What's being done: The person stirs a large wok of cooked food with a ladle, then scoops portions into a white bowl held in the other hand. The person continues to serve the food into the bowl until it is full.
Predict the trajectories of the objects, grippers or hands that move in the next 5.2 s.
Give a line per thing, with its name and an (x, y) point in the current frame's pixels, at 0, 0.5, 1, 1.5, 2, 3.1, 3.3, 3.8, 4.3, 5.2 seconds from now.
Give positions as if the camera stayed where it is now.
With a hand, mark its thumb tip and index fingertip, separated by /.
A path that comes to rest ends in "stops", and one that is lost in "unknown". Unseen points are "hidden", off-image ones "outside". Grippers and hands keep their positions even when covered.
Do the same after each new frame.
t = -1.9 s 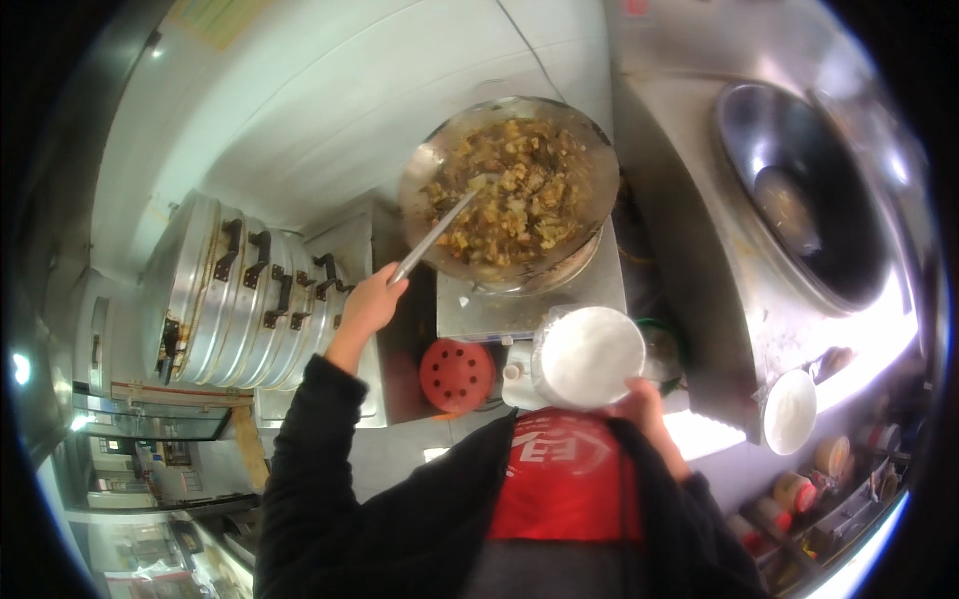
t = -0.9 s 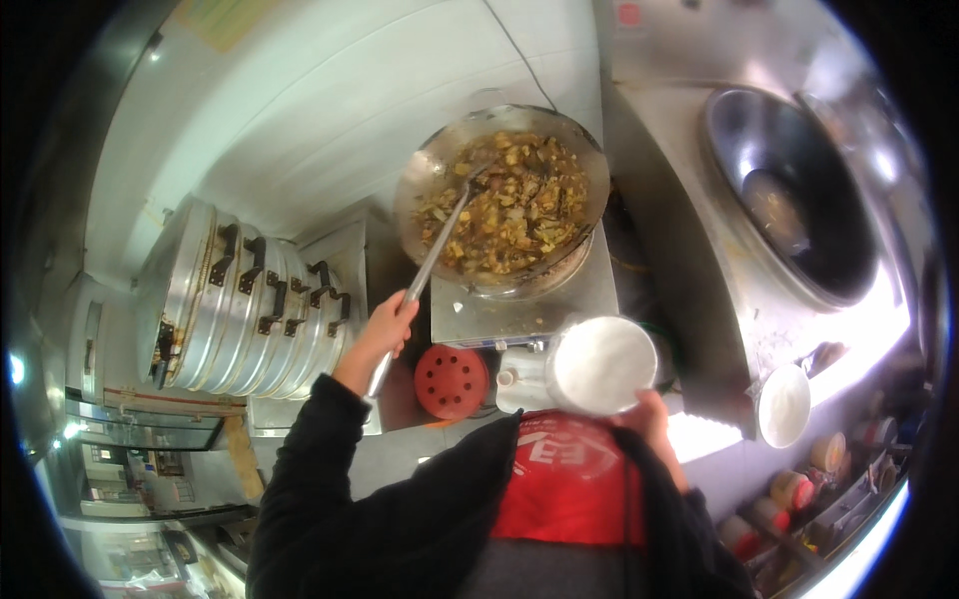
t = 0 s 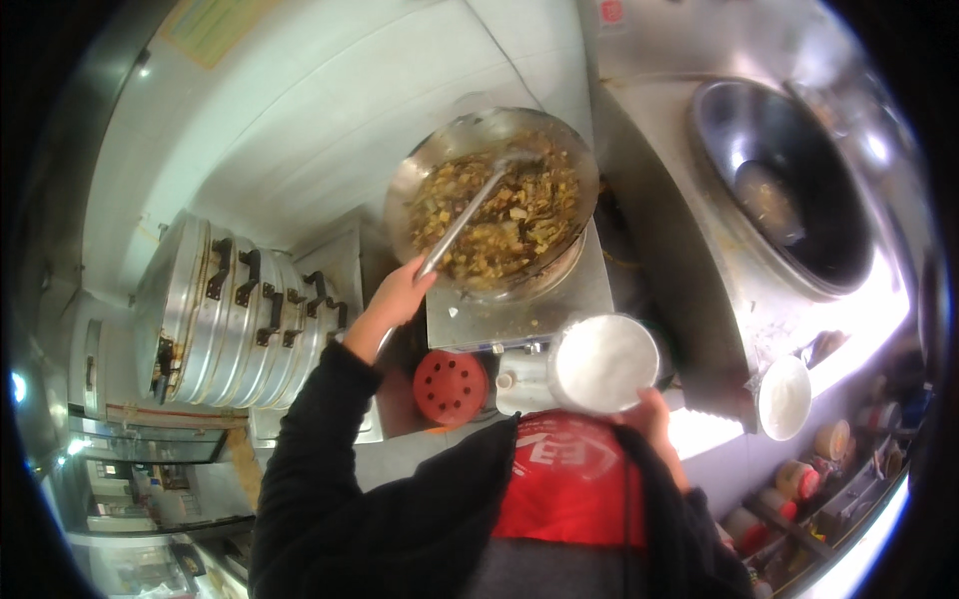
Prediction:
long-handled metal ladle: (450, 237) (374, 297) (424, 257) (429, 273) (426, 283) stops
white bowl: (604, 364) (581, 360) (594, 368) (594, 374) (590, 377) (588, 385) (589, 386) (574, 389) stops
left hand: (434, 276)/(431, 265) (329, 365)/(322, 340) (404, 310)/(393, 292) (413, 328)/(398, 303) (505, 411)/(512, 394) (501, 427)/(502, 410) (499, 427)/(501, 411) (529, 406)/(538, 373) (526, 405)/(536, 383) (520, 407)/(533, 390)
right hand: (641, 390)/(619, 373) (622, 381)/(600, 366) (634, 391)/(613, 376) (634, 398)/(613, 381) (629, 400)/(606, 382) (625, 410)/(604, 389) (625, 412)/(605, 391) (613, 422)/(593, 398) (615, 409)/(590, 389) (608, 406)/(593, 397)

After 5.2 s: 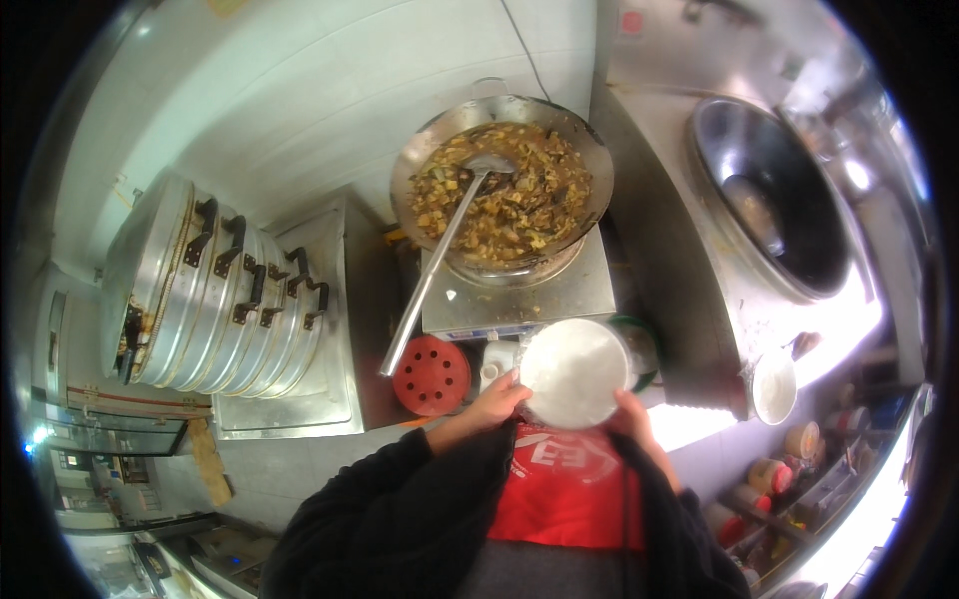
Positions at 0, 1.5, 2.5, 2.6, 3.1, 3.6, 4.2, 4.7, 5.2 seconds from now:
white bowl: (575, 373) (613, 368) (624, 370) (624, 370) (627, 371) (626, 372) (629, 375) (630, 382) (636, 377)
right hand: (618, 390)/(598, 383) (644, 396)/(625, 392) (653, 401)/(639, 397) (653, 401)/(639, 397) (656, 401)/(644, 397) (655, 402)/(644, 398) (657, 404)/(645, 399) (658, 413)/(645, 409) (662, 410)/(656, 408)

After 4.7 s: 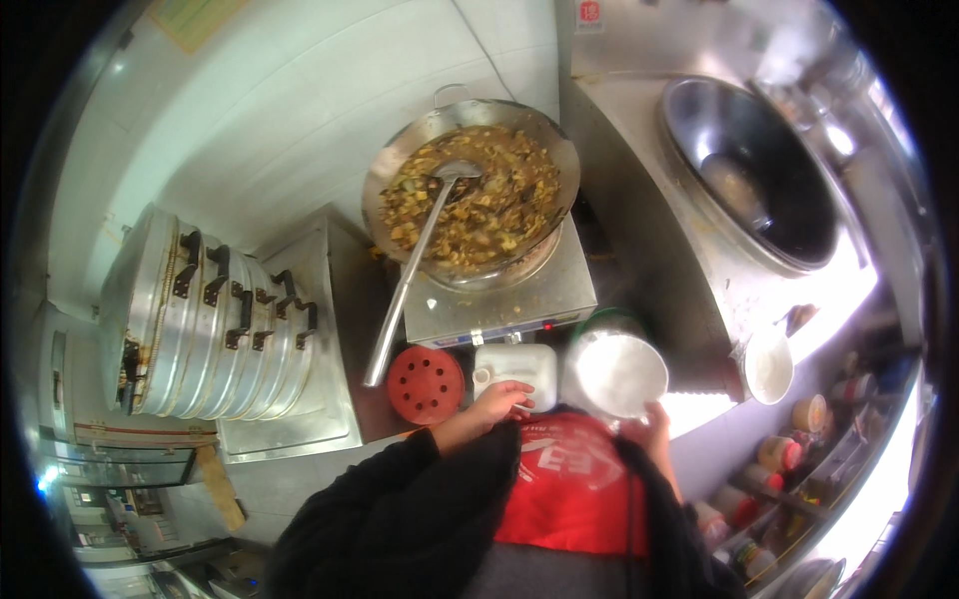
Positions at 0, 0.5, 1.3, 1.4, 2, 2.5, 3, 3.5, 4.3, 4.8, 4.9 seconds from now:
long-handled metal ladle: (412, 267) (412, 267) (410, 271) (409, 271) (376, 276) (280, 297) (365, 273) (394, 236) (390, 295) (398, 284) (407, 288)
white bowl: (619, 374) (624, 368) (624, 360) (624, 357) (615, 350) (619, 342) (631, 350) (617, 330) (610, 338) (602, 342) (600, 342)
left hand: (524, 397)/(532, 390) (521, 378)/(530, 375) (400, 308)/(384, 281) (405, 314)/(386, 285) (322, 356)/(318, 325) (224, 346)/(228, 307) (337, 301)/(337, 274) (388, 259)/(384, 236) (369, 348)/(362, 315) (380, 353)/(381, 342) (398, 354)/(399, 346)
right hand: (649, 403)/(637, 400) (653, 400)/(648, 398) (656, 388)/(647, 388) (655, 388)/(647, 386) (648, 378)/(637, 380) (650, 368)/(636, 369) (661, 377)/(649, 378) (649, 356)/(637, 357) (648, 361)/(630, 364) (639, 364)/(626, 366) (638, 364)/(626, 366)

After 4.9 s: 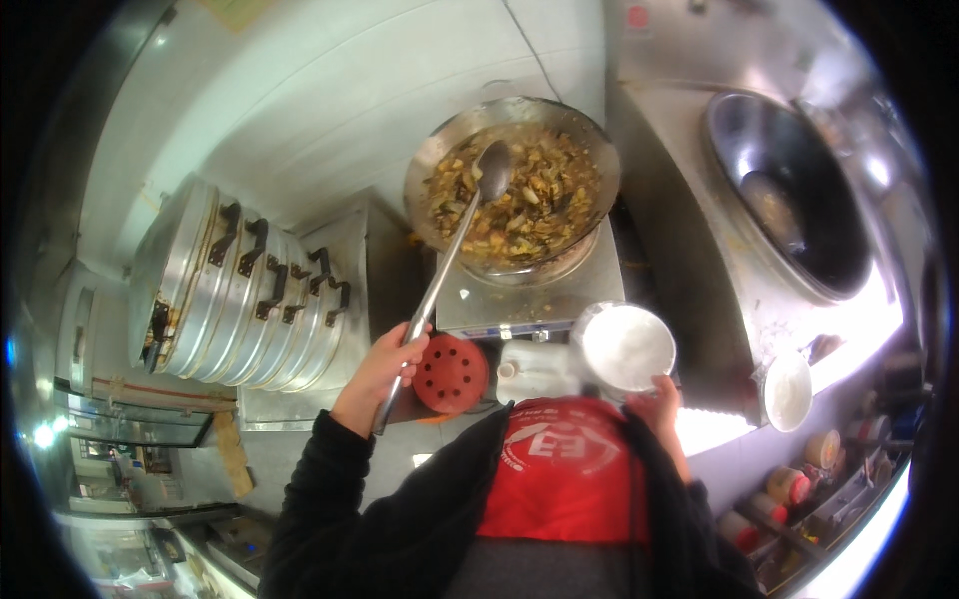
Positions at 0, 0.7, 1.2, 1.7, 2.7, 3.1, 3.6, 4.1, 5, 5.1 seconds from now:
white bowl: (625, 349) (628, 353) (636, 359) (633, 357) (642, 368) (653, 387) (686, 409) stops
left hand: (425, 338)/(427, 331) (423, 324)/(419, 310) (432, 343)/(429, 326) (441, 330)/(434, 310) (451, 312)/(452, 293) (557, 372)/(562, 360) (568, 342)/(575, 347) (566, 341)/(574, 343) (563, 344)/(574, 345) (560, 346)/(572, 346)
right hand: (659, 374)/(648, 376) (660, 380)/(647, 381) (665, 387)/(654, 386) (663, 384)/(652, 386) (671, 398)/(658, 397) (678, 422)/(660, 421) (712, 437)/(689, 447) (708, 426)/(698, 430) stops

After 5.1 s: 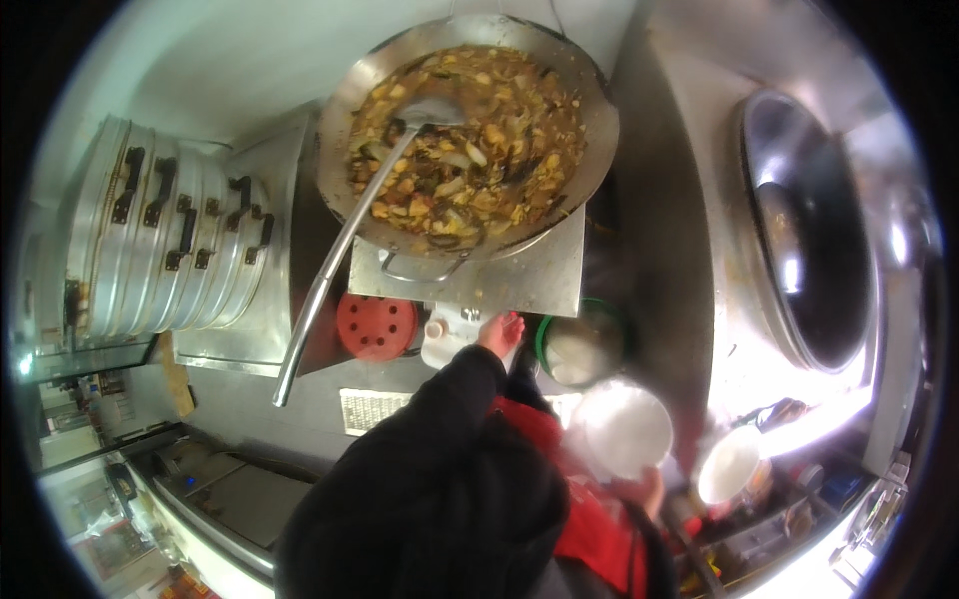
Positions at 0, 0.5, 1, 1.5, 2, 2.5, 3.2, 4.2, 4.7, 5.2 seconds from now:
long-handled metal ladle: (348, 232) (348, 232) (348, 232) (348, 232) (348, 232) (348, 232) (352, 236) (183, 291) (271, 250) (374, 166)
white bowl: (625, 431) (621, 420) (621, 408) (618, 381) (624, 402) (619, 399) (587, 354) (559, 345) (582, 353) (595, 357)
left hand: (499, 313)/(512, 316) (464, 318)/(474, 317) (471, 317)/(474, 316) (460, 321)/(461, 324) (472, 309)/(474, 311) (471, 312)/(477, 315) (336, 292)/(315, 255) (134, 359)/(133, 316) (225, 293)/(239, 255) (339, 210)/(344, 180)
right hand: (644, 468)/(627, 462) (644, 454)/(622, 448) (640, 446)/(626, 437) (621, 437)/(637, 417) (643, 441)/(637, 439) (643, 437)/(631, 433) (619, 395)/(601, 386) (586, 390)/(573, 378) (606, 397)/(594, 385) (616, 401)/(604, 389)

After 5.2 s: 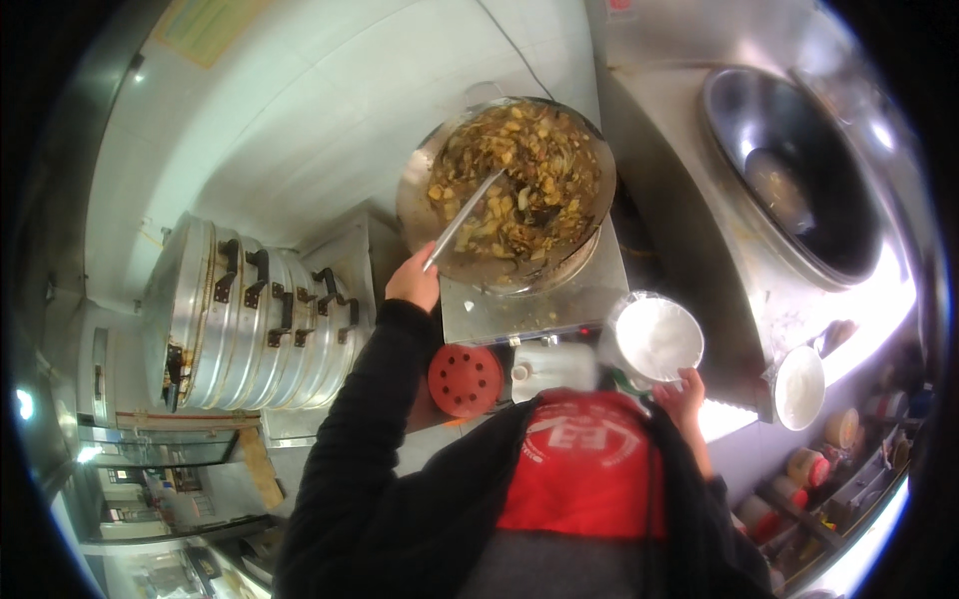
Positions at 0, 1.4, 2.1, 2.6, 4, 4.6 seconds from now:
long-handled metal ladle: (450, 232) (448, 226) (428, 207) (465, 248) (445, 224) (418, 286)
white bowl: (656, 340) (680, 351) (675, 341) (671, 335) (668, 345) (654, 341)
left hand: (432, 267)/(430, 245) (433, 258)/(433, 244) (425, 245)/(421, 228) (438, 295)/(438, 261) (425, 269)/(425, 244) (398, 337)/(397, 305)
right hand: (683, 368)/(672, 367) (707, 382)/(696, 385) (703, 374)/(693, 374) (698, 367)/(687, 365) (693, 375)/(683, 376) (681, 370)/(664, 374)

